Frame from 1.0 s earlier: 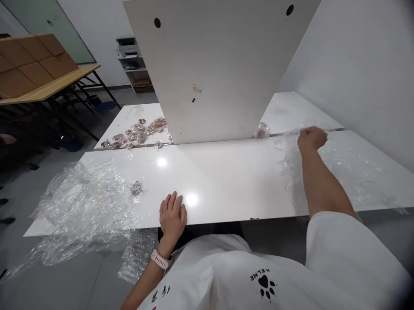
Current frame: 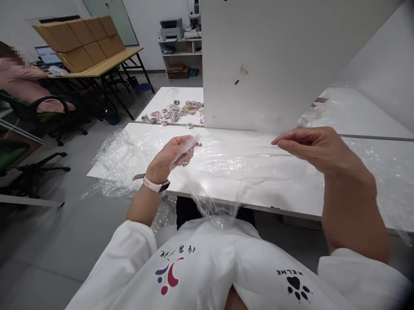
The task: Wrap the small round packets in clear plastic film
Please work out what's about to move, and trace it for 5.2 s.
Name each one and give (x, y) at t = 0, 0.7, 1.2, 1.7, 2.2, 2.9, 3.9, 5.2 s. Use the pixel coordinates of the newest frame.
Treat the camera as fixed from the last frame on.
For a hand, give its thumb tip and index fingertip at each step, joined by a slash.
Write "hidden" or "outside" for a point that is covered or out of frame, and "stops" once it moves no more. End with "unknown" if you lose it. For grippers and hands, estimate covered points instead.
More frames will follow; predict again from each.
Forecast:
clear plastic film sheet: (228, 174) (226, 168) (227, 169) (227, 169) (227, 169) (230, 168) (233, 163) (230, 167)
pair of pink round packets: hidden hidden hidden (191, 123) (206, 142) (228, 175) (232, 176) (231, 167)
left hand: (197, 140)/(197, 147) (236, 195)/(232, 179) (200, 128)/(201, 117) (196, 127)/(197, 126) (206, 143)/(214, 142) (203, 194)/(208, 189) (221, 182)/(234, 172) (214, 161)/(214, 165)

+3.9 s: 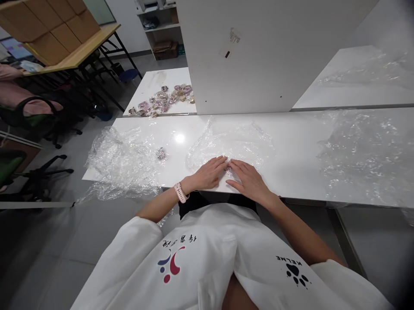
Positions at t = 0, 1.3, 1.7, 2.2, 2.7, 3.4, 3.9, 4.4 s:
clear plastic film sheet: (230, 153) (228, 157) (227, 161) (226, 158) (238, 167) (318, 100) hidden hidden
pair of pink round packets: (228, 169) (228, 159) (225, 162) (225, 154) (237, 164) (318, 99) hidden hidden
left hand: (218, 176)/(230, 165) (209, 155)/(209, 158) (206, 158)/(213, 146) (216, 155)/(218, 147) (230, 163)/(234, 161) (205, 173)/(206, 166) stops
right hand: (231, 179)/(228, 164) (246, 158)/(244, 161) (245, 156)/(245, 149) (235, 166)/(236, 161) (246, 165)/(242, 162) (324, 90)/(319, 93) (320, 134)/(339, 125) unknown

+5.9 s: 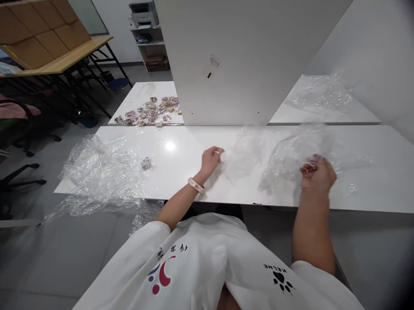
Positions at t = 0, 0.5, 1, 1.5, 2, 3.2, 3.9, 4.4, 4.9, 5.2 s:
clear plastic film sheet: (243, 155) (196, 158) (192, 172) (194, 169) (214, 168) (221, 164) stops
pale gold round packet: hidden (159, 127) (159, 127) (159, 127) (159, 127) (159, 127) (159, 127) (159, 127) (151, 128) (147, 129)
clear plastic film sheet: (298, 159) (284, 169) stops
left hand: (222, 150)/(224, 153) (176, 160)/(176, 165) (201, 218)/(200, 227) (177, 173)/(181, 167) (159, 154)/(163, 151) (131, 176)/(137, 169) (148, 163)/(150, 158) (153, 120)/(155, 116) (162, 130)/(161, 124) (153, 138)/(155, 131)
right hand: (317, 156)/(311, 158) (276, 162)/(267, 152) (208, 160)/(202, 157) (199, 162)/(193, 158) (244, 148)/(242, 139) (207, 168)/(203, 161) stops

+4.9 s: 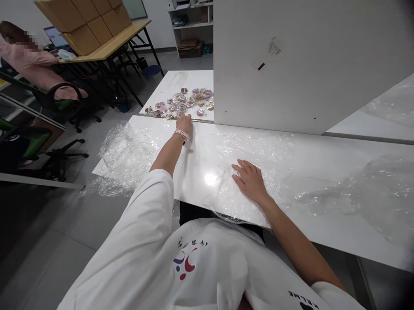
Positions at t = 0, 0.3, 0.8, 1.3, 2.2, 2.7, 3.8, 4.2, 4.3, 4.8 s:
clear plastic film sheet: (249, 172) (249, 172) (249, 172) (249, 172) (249, 169) (249, 170) (246, 169) (242, 174) (241, 173) (237, 172)
silver round packet: hidden hidden hidden (235, 187) (240, 182) (240, 179) (240, 181) (240, 186) (240, 186) (238, 175)
pale gold round packet: (179, 122) (175, 122) (199, 150) (233, 191) (236, 190) (237, 190) hidden hidden hidden hidden
left hand: (189, 125)/(189, 118) (180, 133)/(182, 125) (195, 134)/(201, 125) (233, 209)/(249, 195) (211, 172)/(215, 170) (229, 195)/(236, 189) (226, 173)/(227, 175) (226, 187)/(231, 183) (224, 190)/(230, 185) (222, 168)/(227, 164)
right hand: (235, 175)/(232, 166) (236, 175)/(232, 166) (241, 171)/(235, 161) (263, 179)/(257, 169) (269, 194)/(268, 187) (246, 204)/(243, 193) (257, 185)/(253, 186) (252, 193)/(251, 183) (251, 197)/(250, 186) (259, 176)/(258, 172)

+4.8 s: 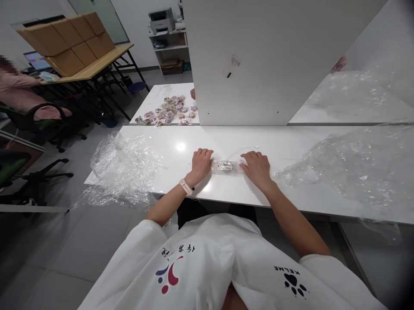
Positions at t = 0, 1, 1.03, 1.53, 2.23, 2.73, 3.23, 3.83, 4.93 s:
clear plastic film sheet: (226, 164) (240, 173) (240, 172) (327, 109) hidden hidden hidden hidden hidden
silver round packet: (226, 165) (241, 177) (241, 177) (325, 111) hidden hidden hidden hidden hidden
clear plastic film sheet: (310, 168) (310, 168) (310, 168) (310, 164) (310, 160) (317, 164) (290, 134) (228, 160) (237, 174)
left hand: (211, 160)/(215, 156) (235, 163)/(232, 173) (234, 162)/(231, 173) (203, 180)/(204, 174) (204, 180)/(205, 173) (210, 175)/(210, 167) (235, 170)/(222, 147) (194, 139)/(192, 145) (234, 183)/(233, 164)
right hand: (243, 162)/(241, 160) (235, 180)/(236, 178) (233, 181)/(236, 181) (340, 101)/(325, 103) (283, 163)/(285, 152) (299, 130)/(293, 125) (286, 103)/(288, 108) (267, 136)/(271, 142) (249, 155)/(248, 141)

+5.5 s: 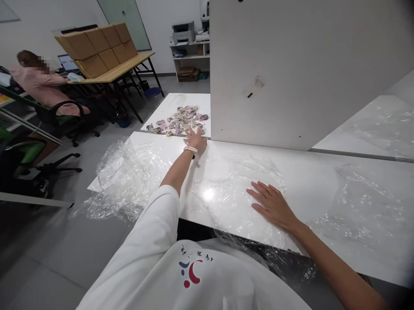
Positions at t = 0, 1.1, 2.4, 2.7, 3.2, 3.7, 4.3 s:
clear plastic film sheet: (249, 202) (249, 202) (253, 204) (253, 196) (245, 192) (240, 193) (242, 194)
pair of pink round packets: (197, 132) hidden (249, 220) (249, 220) (245, 205) stops
left hand: (206, 141)/(200, 129) (235, 199)/(259, 200) (230, 200)/(220, 210) (228, 194)/(218, 195) (224, 195)/(227, 192) (229, 193)/(232, 189) (222, 196)/(233, 189)
right hand: (254, 205)/(246, 191) (256, 201)/(248, 187) (289, 221)/(288, 242) (290, 212)/(291, 204) (248, 203)/(248, 207) (247, 213)/(249, 190) (258, 204)/(257, 189)

